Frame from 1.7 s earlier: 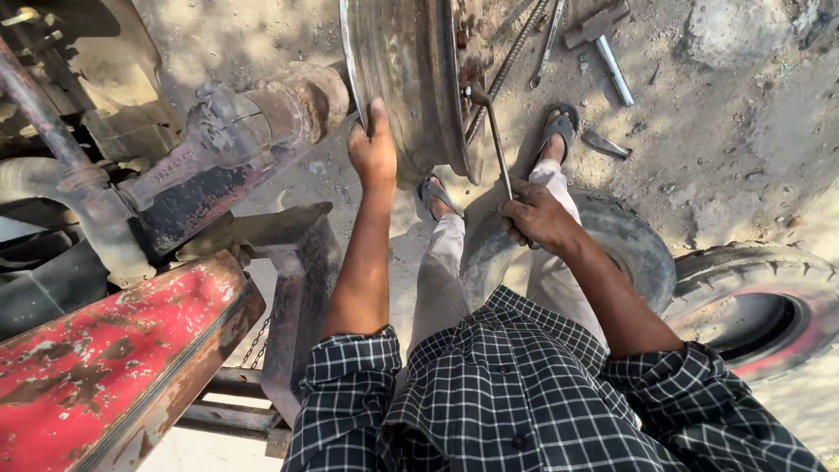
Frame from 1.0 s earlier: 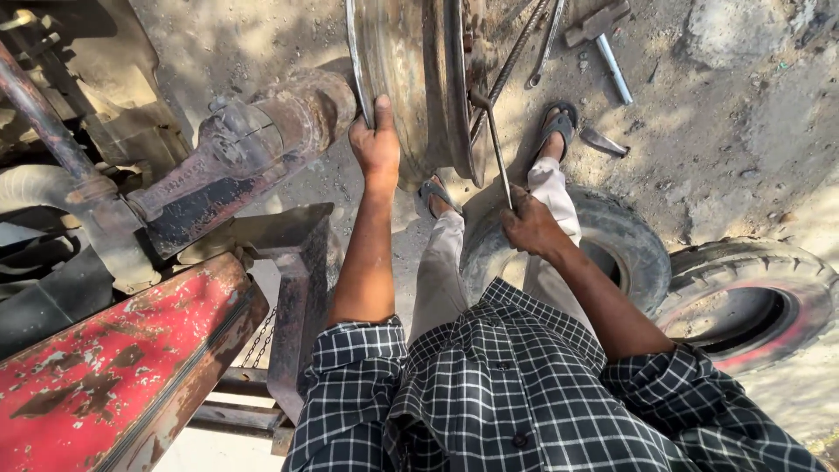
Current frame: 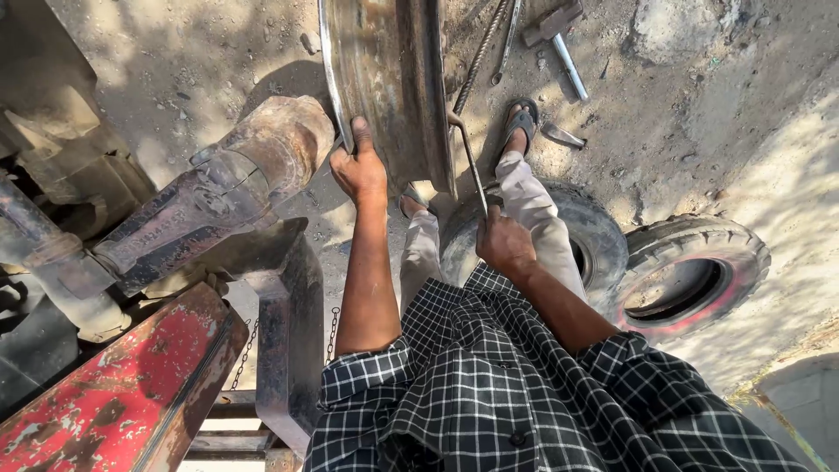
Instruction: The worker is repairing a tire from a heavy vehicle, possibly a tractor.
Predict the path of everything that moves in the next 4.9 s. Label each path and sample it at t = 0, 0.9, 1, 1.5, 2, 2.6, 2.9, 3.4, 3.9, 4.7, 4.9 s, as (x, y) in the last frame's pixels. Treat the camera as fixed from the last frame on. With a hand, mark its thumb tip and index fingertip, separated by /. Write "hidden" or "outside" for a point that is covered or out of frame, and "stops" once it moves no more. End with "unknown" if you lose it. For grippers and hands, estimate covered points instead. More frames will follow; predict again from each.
L-shaped metal lug wrench: (473, 167) (471, 174) (471, 169) (483, 174) (469, 165) (465, 162) (465, 158) (469, 161) (468, 174) (470, 158) (489, 154)
left hand: (363, 119)/(366, 149) (358, 116)/(366, 138) (353, 112)/(362, 134) (343, 108)/(340, 120) (343, 104)/(351, 130) (346, 108)/(354, 137) (349, 110)/(355, 140) (358, 114)/(360, 146) (358, 123)/(366, 160) (357, 123)/(364, 153) (356, 113)/(358, 145)
right hand: (481, 221)/(493, 220) (472, 212)/(480, 202) (474, 211)/(481, 197) (487, 229)/(492, 218) (473, 228)/(481, 236) (469, 223)/(477, 231) (475, 218)/(489, 221) (481, 216)/(493, 209) (475, 225)/(487, 215) (479, 196)/(482, 190) (490, 206)/(494, 197)

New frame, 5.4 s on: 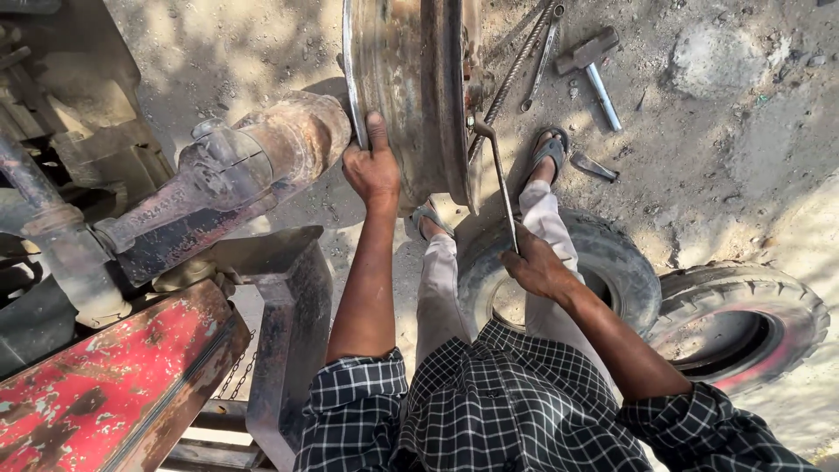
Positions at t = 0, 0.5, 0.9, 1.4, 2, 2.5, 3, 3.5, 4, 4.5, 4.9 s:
L-shaped metal lug wrench: (502, 186) (506, 168) (506, 159) (502, 154) (516, 154) (504, 189) stops
left hand: (377, 114)/(382, 146) (378, 113)/(386, 151) (379, 115)/(386, 151) (378, 116)/(386, 149) (383, 119)/(387, 151) (383, 123)/(387, 152) (386, 122)/(390, 152) (385, 123)/(393, 150) (387, 122)/(395, 155) (388, 132)/(396, 159) (387, 139)/(395, 173)
right hand: (503, 253)/(501, 229) (513, 234)/(516, 238) (516, 213)/(518, 219) (514, 202)/(521, 210) (529, 206)/(544, 221) (507, 254)/(517, 248) (508, 254)/(522, 246) (512, 254)/(521, 246) (512, 242)/(517, 242) (510, 239)/(513, 232) (507, 222)/(509, 220)

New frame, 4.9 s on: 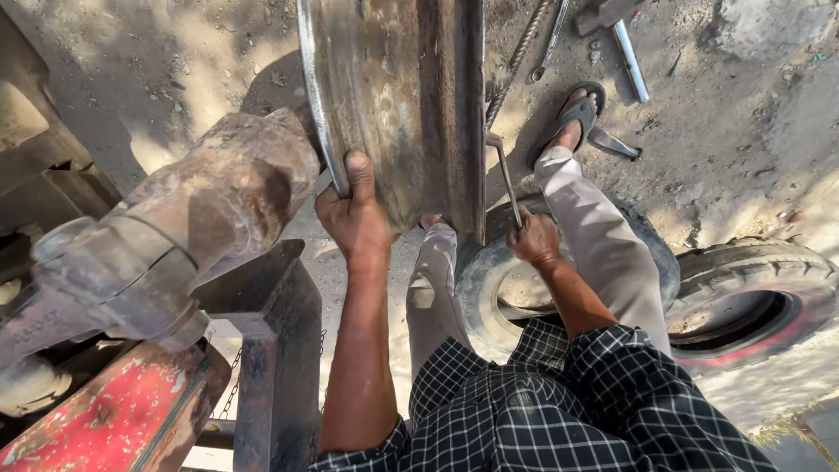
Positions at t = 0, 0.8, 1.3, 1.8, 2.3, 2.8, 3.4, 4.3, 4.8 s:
L-shaped metal lug wrench: (507, 181) (506, 178) (528, 162) (514, 205) (510, 216) (507, 211) (508, 204) (508, 181) (519, 178)
left hand: (359, 157)/(373, 195) (359, 166)/(368, 194) (345, 147)/(361, 182) (350, 151)/(367, 180) (352, 155)/(365, 174) (348, 156)/(356, 163) (353, 149)/(364, 175) (348, 146)/(362, 163) (345, 144)/(341, 145)
right hand: (514, 222)/(516, 218) (509, 197)/(511, 190) (528, 229)/(531, 224) (516, 287)/(523, 273) (513, 295)/(519, 280) (514, 295)/(519, 280) (516, 285)/(522, 278) (510, 223)/(514, 214) (518, 244)/(529, 235)

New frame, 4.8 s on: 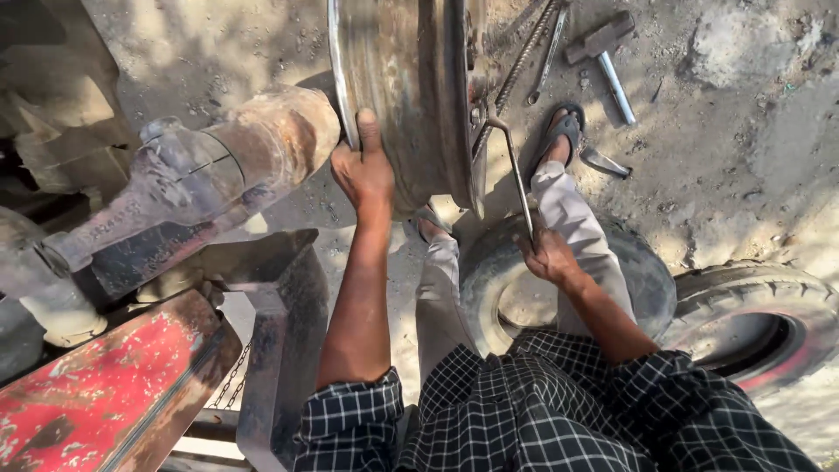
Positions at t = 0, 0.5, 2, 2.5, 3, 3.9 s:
L-shaped metal lug wrench: (518, 177) (505, 189) (500, 183) (501, 201) (507, 197) (505, 185)
left hand: (370, 114)/(364, 127) (367, 117)/(369, 134) (379, 121)/(380, 151) (382, 131)/(383, 159) (379, 128)/(389, 159) (375, 119)/(378, 145)
right hand: (519, 237)/(529, 230) (507, 261)/(516, 244) (509, 254)/(517, 258) (507, 256)/(515, 254) (499, 221)/(503, 218) (510, 249)/(515, 247)

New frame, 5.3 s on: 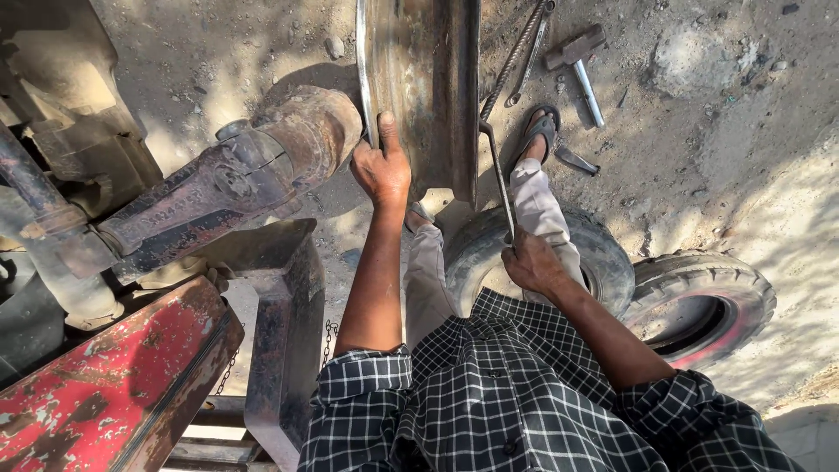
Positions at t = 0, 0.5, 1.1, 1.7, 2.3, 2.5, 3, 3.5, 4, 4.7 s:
L-shaped metal lug wrench: (499, 180) (494, 180) (500, 197) (500, 188) (497, 182) (497, 181) (502, 171) (495, 175) stops
right hand: (506, 250)/(510, 239) (501, 244)/(508, 249) (493, 237)/(498, 235) (492, 220)/(494, 225) (495, 245)/(498, 246) (493, 243)/(501, 246) (508, 237)/(514, 242) (500, 239)/(504, 236) (496, 232)/(506, 237) (487, 206)/(491, 206)

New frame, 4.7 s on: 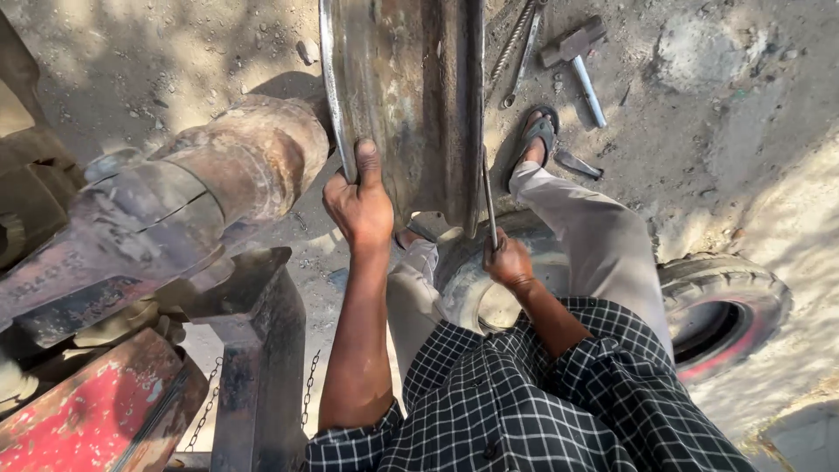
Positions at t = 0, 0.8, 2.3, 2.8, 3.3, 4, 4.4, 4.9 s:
L-shaped metal lug wrench: (489, 203) (511, 216) (493, 205) (503, 217) (497, 219) (497, 220) (486, 200) (481, 195)
left hand: (372, 144)/(380, 178) (366, 139)/(365, 170) (365, 148)/(368, 175) (380, 152)/(374, 178) (377, 148)/(372, 180) (378, 157)/(385, 194) (377, 166)/(382, 196) (380, 172)/(382, 195)
right hand: (487, 239)/(491, 238) (514, 288)/(517, 287) (504, 276)/(514, 280) (510, 275)/(521, 276) (507, 274)/(519, 274) (494, 256)/(499, 259) (485, 241)/(487, 235) (479, 216)/(483, 222)

